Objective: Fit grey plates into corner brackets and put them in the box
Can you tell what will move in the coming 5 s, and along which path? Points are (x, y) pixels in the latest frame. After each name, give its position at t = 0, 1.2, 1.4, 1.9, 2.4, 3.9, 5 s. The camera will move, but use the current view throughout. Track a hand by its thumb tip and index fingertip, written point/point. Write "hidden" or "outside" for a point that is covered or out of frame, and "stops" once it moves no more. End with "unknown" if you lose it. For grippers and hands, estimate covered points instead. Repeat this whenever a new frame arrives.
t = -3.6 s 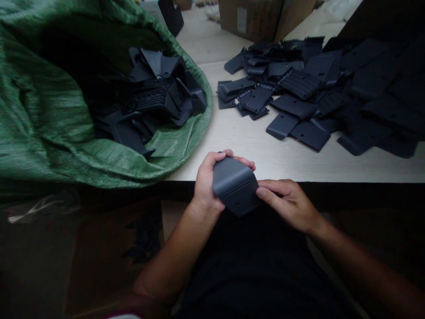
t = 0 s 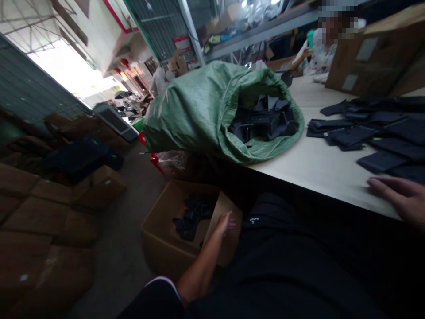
grey ribbed corner bracket: hidden hidden hidden (251, 131) (248, 130) (302, 138) (295, 147)
left hand: (230, 211)/(232, 213) (235, 133)/(230, 133) (241, 132)/(235, 132) (254, 130)/(254, 124) (250, 134)/(248, 134) (297, 120)/(317, 129) (300, 139)/(304, 155)
right hand: (378, 178)/(370, 180) (362, 181)/(357, 178) (357, 182)/(351, 180) (355, 181)/(351, 179) (355, 180)/(352, 177) (310, 147)/(300, 150) outside

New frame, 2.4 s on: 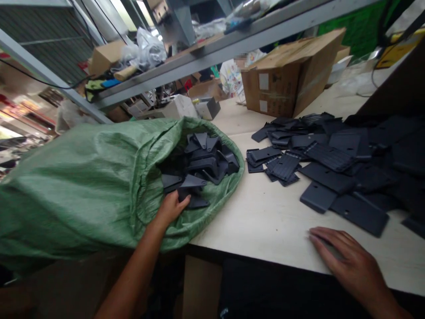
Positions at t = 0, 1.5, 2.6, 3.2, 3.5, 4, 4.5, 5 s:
grey ribbed corner bracket: (187, 191) (247, 222) (243, 231) (251, 233) (253, 233) (242, 220) (241, 222) (244, 220)
grey plate with keyhole: hidden hidden outside outside (391, 175) (278, 208) (276, 203) (262, 211)
left hand: (191, 196)/(189, 195) (232, 196)/(258, 199) (244, 226)/(257, 231) (250, 230)/(264, 244) (240, 215)/(270, 231) (219, 198)/(249, 202) (222, 198)/(247, 201) (223, 195)/(246, 196)
right hand: (315, 242)/(311, 233) (259, 241)/(249, 237) (400, 188)/outside outside (424, 178)/outside (289, 212)/(298, 216) (274, 215)/(280, 197) (262, 229)/(263, 205)

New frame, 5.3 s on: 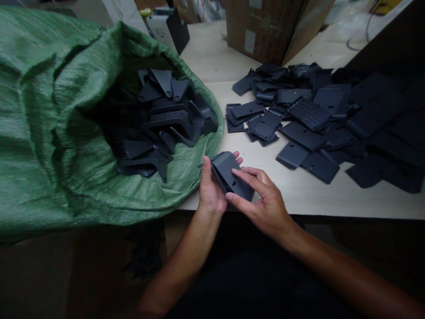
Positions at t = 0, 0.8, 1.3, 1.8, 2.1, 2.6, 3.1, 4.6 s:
grey ribbed corner bracket: (218, 178) (216, 177) (231, 168) (225, 178) (224, 178) (223, 177) (219, 187) (234, 176)
grey plate with keyhole: (233, 178) (232, 177) (246, 192) (240, 193) (237, 192) (246, 193) (249, 196) (239, 194)
left hand: (202, 155)/(231, 156) (209, 155)/(234, 154) (230, 173)/(251, 158) (221, 150)/(220, 158) (219, 148)/(220, 157) (213, 144)/(221, 151) unknown
right hand: (230, 194)/(234, 170) (226, 194)/(232, 169) (243, 171)/(236, 173) (232, 194)/(234, 189) (232, 195)/(235, 190) (256, 183)/(252, 189) (255, 171)/(272, 198) (240, 199)/(235, 198)

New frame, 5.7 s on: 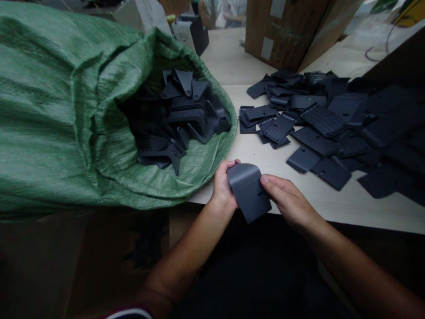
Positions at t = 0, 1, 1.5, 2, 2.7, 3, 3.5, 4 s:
grey ribbed corner bracket: (239, 175) (228, 171) (255, 198) (256, 175) (249, 176) (240, 175) (233, 184) hidden
grey plate with keyhole: (250, 194) (243, 192) (261, 200) (259, 172) (257, 191) (251, 189) (252, 200) hidden
left hand: (236, 162)/(239, 164) (224, 160)/(229, 163) (243, 173)/(237, 188) (240, 174)/(239, 181) (251, 170)/(256, 168) (239, 163)/(244, 162) (230, 171)/(237, 177) unknown
right hand: (260, 177)/(248, 186) (258, 187)/(251, 196) (266, 175)/(267, 187) (277, 175)/(271, 186) (258, 188)/(250, 188) (259, 185)/(250, 184) (260, 189)/(253, 203) (256, 179)/(247, 188)

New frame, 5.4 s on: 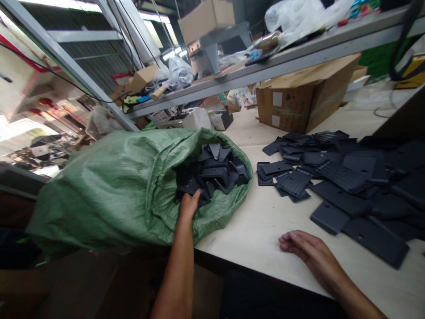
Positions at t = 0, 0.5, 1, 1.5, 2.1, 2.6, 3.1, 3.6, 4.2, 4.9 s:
grey ribbed corner bracket: (191, 188) (196, 195) (213, 223) (259, 277) (260, 289) (259, 286) (259, 297) (269, 292) (276, 278) (266, 258)
grey plate with keyhole: (376, 241) (376, 241) (376, 241) (367, 236) (321, 220) (327, 212) (322, 249) (329, 256) (309, 248) (284, 269)
left hand: (200, 190)/(197, 189) (193, 202)/(196, 194) (205, 218)/(211, 204) (248, 251)/(273, 255) (251, 262)/(278, 270) (255, 256)/(273, 268) (256, 264)/(276, 282) (250, 248)/(288, 276) (248, 242)/(279, 245) (260, 241)/(280, 238)
right hand: (292, 233)/(282, 239) (292, 233)/(283, 239) (331, 240)/(328, 232) (361, 244)/(364, 227) (322, 218)/(325, 220) (326, 219)/(335, 219) (330, 260)/(337, 250) (336, 274)/(345, 263) (320, 277)/(314, 248) (287, 303)/(287, 267)

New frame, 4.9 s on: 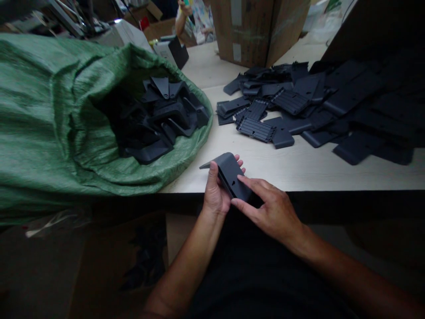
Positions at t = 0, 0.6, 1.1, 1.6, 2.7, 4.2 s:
grey ribbed corner bracket: (219, 175) (239, 167) (238, 191) (252, 218) (223, 221) (165, 185)
grey plate with keyhole: (234, 178) (258, 188) (257, 206) (278, 230) (254, 224) (156, 194)
left hand: (211, 160)/(232, 157) (244, 180)/(259, 160) (235, 161)/(237, 170) (263, 188)/(252, 207) (225, 196)/(227, 204) (163, 176)/(168, 174)
right hand: (236, 200)/(237, 177) (250, 175)/(244, 173) (245, 214)/(244, 187) (260, 239)/(262, 222) (244, 184)/(255, 195) (168, 205)/(173, 205)

